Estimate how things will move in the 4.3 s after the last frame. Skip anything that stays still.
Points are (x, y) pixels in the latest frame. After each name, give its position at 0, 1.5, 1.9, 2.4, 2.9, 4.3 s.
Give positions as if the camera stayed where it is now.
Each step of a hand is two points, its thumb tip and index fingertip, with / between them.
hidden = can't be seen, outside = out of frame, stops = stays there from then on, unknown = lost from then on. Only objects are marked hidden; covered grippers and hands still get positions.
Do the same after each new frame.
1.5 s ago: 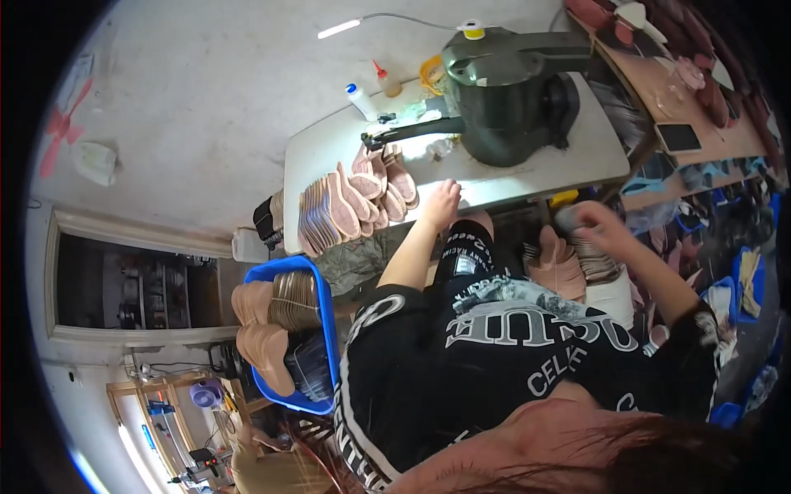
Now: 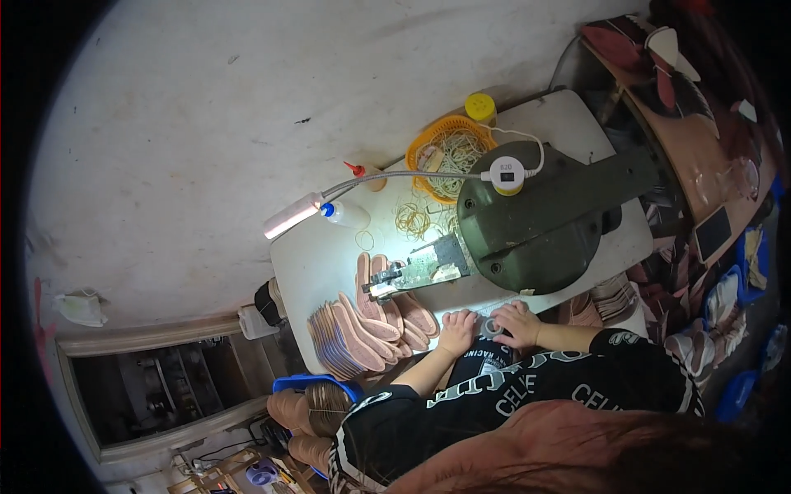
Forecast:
small gray sheet piece: (489, 324) hidden (444, 334) (449, 356) (434, 360) (327, 322)
left hand: (475, 328)/(475, 315) (494, 315)/(494, 303) (443, 332)/(447, 329) (447, 355)/(451, 350) (436, 371)/(431, 348) (324, 320)/(323, 314)
right hand: (496, 344)/(499, 328) (426, 225)/(428, 209) (442, 339)/(454, 332) (447, 369)/(454, 359) (443, 374)/(446, 369) (329, 335)/(336, 331)

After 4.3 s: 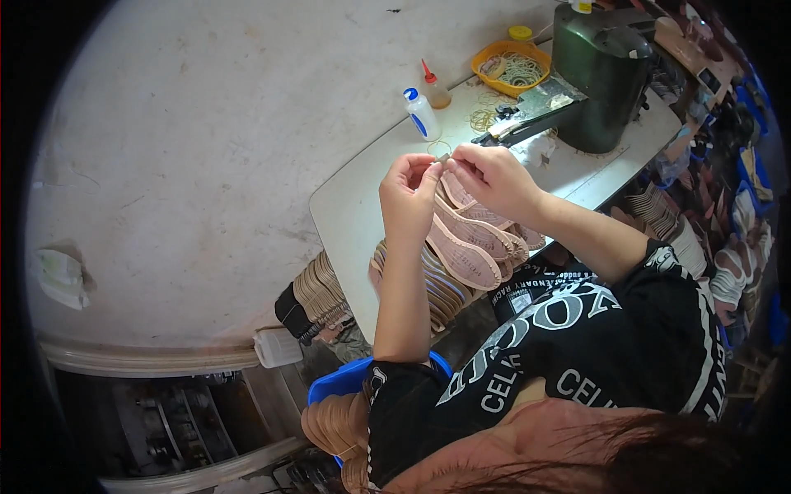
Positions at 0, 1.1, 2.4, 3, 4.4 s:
small gray sheet piece: (444, 159) (545, 139) (503, 135) stops
left hand: (436, 164)/(432, 159) (538, 152)/(528, 152) (502, 141)/(492, 140) (502, 136)/(494, 135) (497, 133)/(483, 126)
right hand: (453, 168)/(459, 168) (555, 151)/(556, 160) (511, 137)/(517, 148) (511, 134)/(522, 142) (507, 128)/(517, 141)

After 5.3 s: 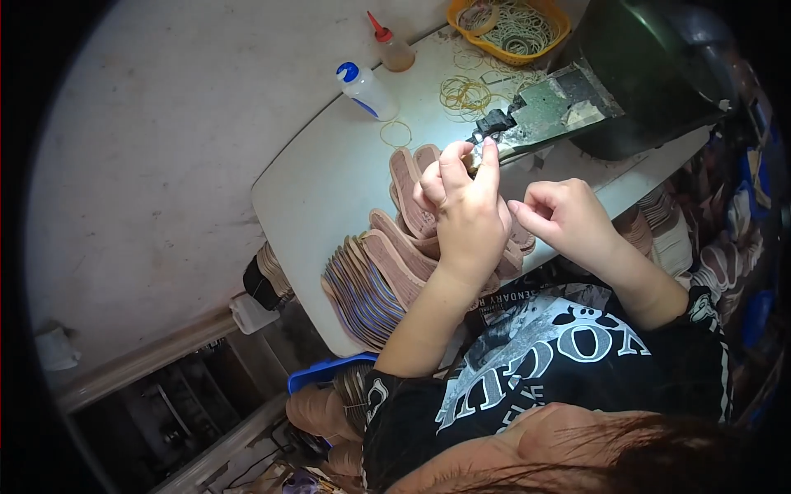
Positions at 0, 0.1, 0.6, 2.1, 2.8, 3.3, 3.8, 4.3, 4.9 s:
left hand: (488, 194)/(494, 149) (487, 194)/(492, 148) (469, 192)/(489, 143) (466, 182)/(481, 144) (472, 185)/(485, 149) (464, 190)/(479, 148) (459, 198)/(468, 159) (461, 197)/(474, 155) (483, 191)/(482, 146)
right hand: (517, 209)/(538, 220) (516, 199)/(537, 211) (489, 163)/(498, 183) (511, 188)/(492, 146) (511, 171)/(497, 145) (508, 168)/(483, 150) (521, 176)/(498, 146) (510, 185)/(490, 148) (487, 3)/outside

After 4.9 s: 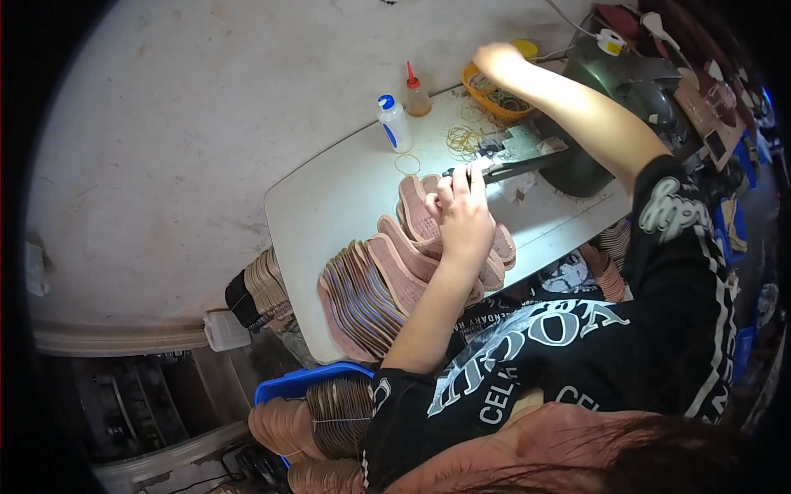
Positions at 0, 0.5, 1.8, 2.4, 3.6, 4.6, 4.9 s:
roll of beige tape: hidden hidden (522, 118) (542, 197) (522, 219) (513, 244) (515, 245)
left hand: (474, 203)/(476, 165) (473, 214)/(486, 174) (494, 189)/(479, 162) (532, 240)/(541, 221) (538, 243)/(533, 219) (511, 243)/(513, 242) (511, 244)/(513, 239)
right hand: (489, 70)/(489, 67) (486, 93)/(484, 90) (550, 127)/(545, 131) (576, 163)/(563, 183) (542, 227)/(536, 211) (540, 223)/(544, 203) (538, 232)/(536, 220)

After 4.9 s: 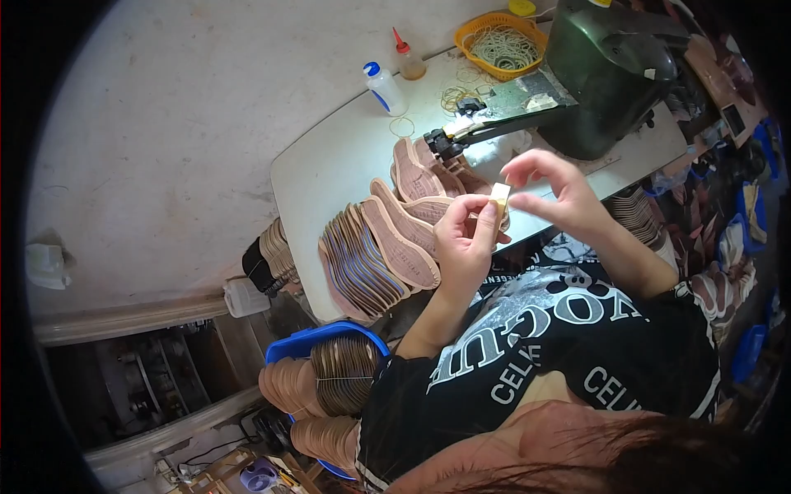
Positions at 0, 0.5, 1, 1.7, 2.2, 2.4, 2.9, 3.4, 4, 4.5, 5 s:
roll of beige tape: (498, 206) (499, 204) (505, 210) (499, 208) (503, 214) (500, 211) (502, 220) (497, 223) (507, 221) (504, 250) (492, 242)
left hand: (491, 204)/(495, 200) (503, 205)/(500, 188) (503, 207)/(507, 205) (508, 211)/(498, 191) (509, 212)/(505, 205) (509, 210)/(497, 189) (508, 207)/(503, 193) (506, 200)/(499, 194) (511, 218)/(507, 211) (505, 243)/(507, 236) (494, 240)/(490, 229)
right hand: (517, 192)/(517, 180) (510, 200)/(513, 194) (535, 179)/(537, 174) (523, 199)/(517, 186) (527, 197)/(520, 185) (523, 196)/(514, 184) (515, 200)/(507, 189) (510, 193)/(518, 190) (601, 174)/(595, 170) (504, 158)/(505, 156) (506, 174)/(508, 165)

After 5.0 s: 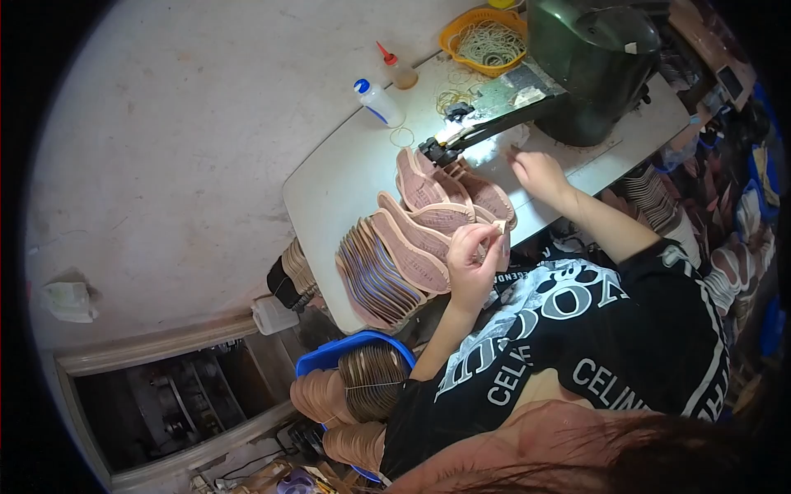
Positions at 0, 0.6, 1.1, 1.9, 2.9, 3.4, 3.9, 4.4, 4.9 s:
roll of beige tape: (498, 243) (487, 224) (492, 243) (490, 228) (469, 216) (487, 194) (441, 96) hidden hidden
small strip of tape: hidden hidden hidden hidden hidden (511, 197) (561, 174) (546, 199) (453, 244)
left hand: (499, 241)/(495, 231) (496, 231)/(451, 194) (495, 235)/(496, 222) (495, 232)/(484, 213) (494, 222)/(468, 186) (508, 209)/(474, 174) (460, 109)/(440, 73) (513, 143)/(512, 127) (451, 243)/(452, 239)
right hand: (508, 171)/(509, 162) (500, 225)/(481, 199) (502, 231)/(493, 226) (507, 224)/(481, 203) (500, 213)/(505, 209) (517, 200)/(519, 199) (569, 192)/(570, 189) (560, 207)/(548, 195) (462, 239)/(436, 209)

